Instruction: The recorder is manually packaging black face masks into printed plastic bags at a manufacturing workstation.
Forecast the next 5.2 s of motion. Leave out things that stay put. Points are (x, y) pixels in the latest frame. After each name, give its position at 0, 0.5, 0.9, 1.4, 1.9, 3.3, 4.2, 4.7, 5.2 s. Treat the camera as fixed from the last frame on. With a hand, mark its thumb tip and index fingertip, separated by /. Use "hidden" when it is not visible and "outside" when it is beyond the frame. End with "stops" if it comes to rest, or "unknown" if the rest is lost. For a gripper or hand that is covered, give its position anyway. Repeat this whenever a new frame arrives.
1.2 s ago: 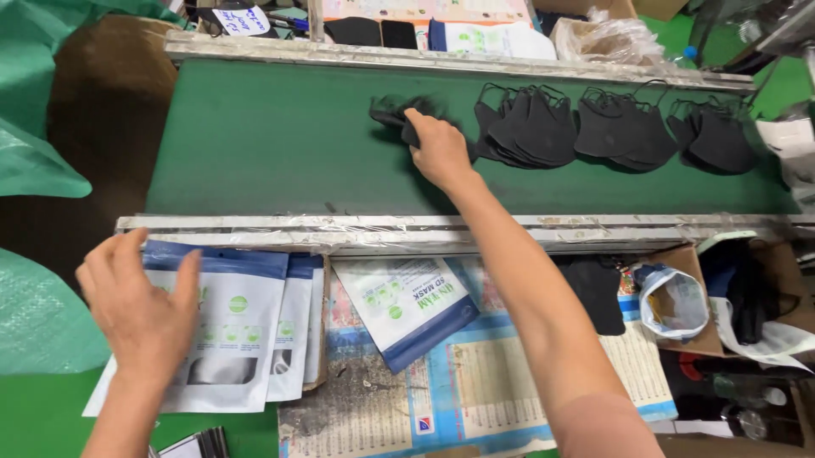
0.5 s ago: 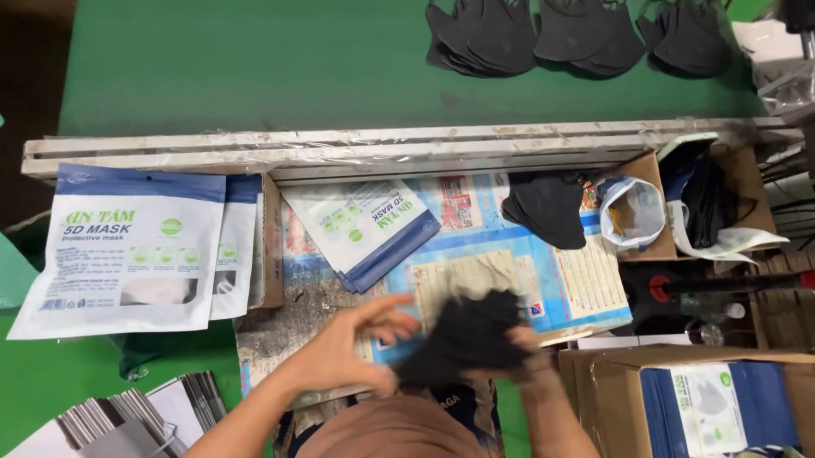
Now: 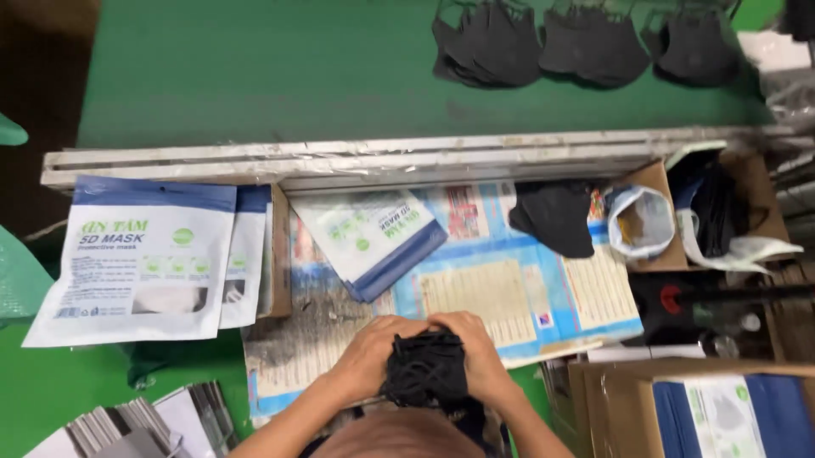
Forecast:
stack of black face masks: (425, 366) (456, 274) (463, 278) (483, 299) hidden hidden hidden hidden hidden
stack of black face masks: (593, 48) (593, 48) (593, 48) (593, 48) (593, 48) (593, 48) (477, 7) (485, 18) (360, 240)
white and blue printed mask bag: (377, 239) (377, 239) (379, 227) (386, 273) (424, 350) (430, 332) (161, 15) stops
left hand: (417, 353)/(428, 318) (390, 265)/(393, 244) (395, 268)/(395, 260) (434, 318)/(431, 309) (472, 399)/(471, 376) (421, 302)/(415, 293) (268, 306)/(266, 299) (343, 315)/(341, 308) (371, 265)/(369, 242)
right hand: (431, 346)/(432, 303) (441, 301)/(441, 280) (439, 296)/(443, 278) (445, 309)/(445, 294) (459, 356)/(458, 333) (473, 364)/(475, 362) outside (440, 57)/(469, 11) (400, 265)/(397, 210)

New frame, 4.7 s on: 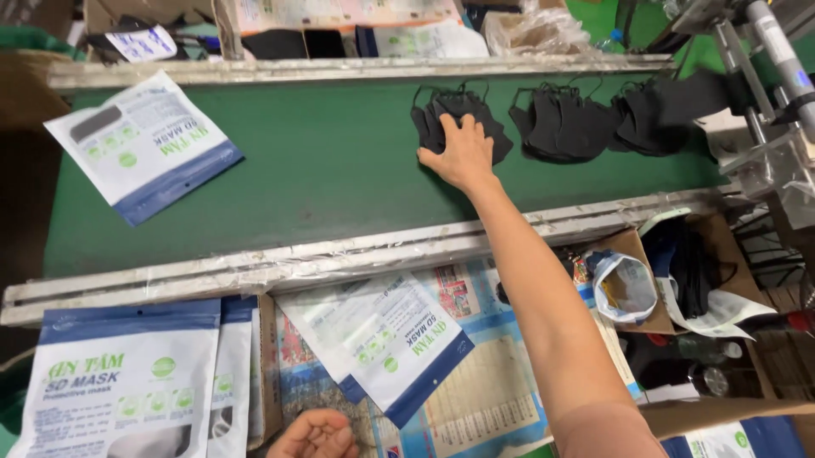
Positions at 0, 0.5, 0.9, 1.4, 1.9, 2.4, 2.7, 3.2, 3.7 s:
stack of black face masks: (460, 127) (373, 384) outside outside (528, 426) (522, 391) (496, 415) outside hidden
white and blue printed mask bag: (404, 346) (404, 346) (404, 346) (404, 346) (404, 346) (423, 337) (448, 362) (473, 421) outside
left hand: (347, 425)/(343, 416) (378, 383)/(372, 353) (395, 457)/(409, 402) outside/(456, 429) (460, 421)/(454, 376) (435, 376)/(434, 375) (448, 372)/(442, 373) outside/(497, 449) outside/(531, 450)
right hand: (421, 157)/(443, 116) (409, 384)/(401, 325) outside/(448, 423) (458, 457)/(461, 412) (501, 419)/(491, 389) (482, 395)/(484, 369) (478, 415)/(480, 393) (476, 444)/(477, 406) outside

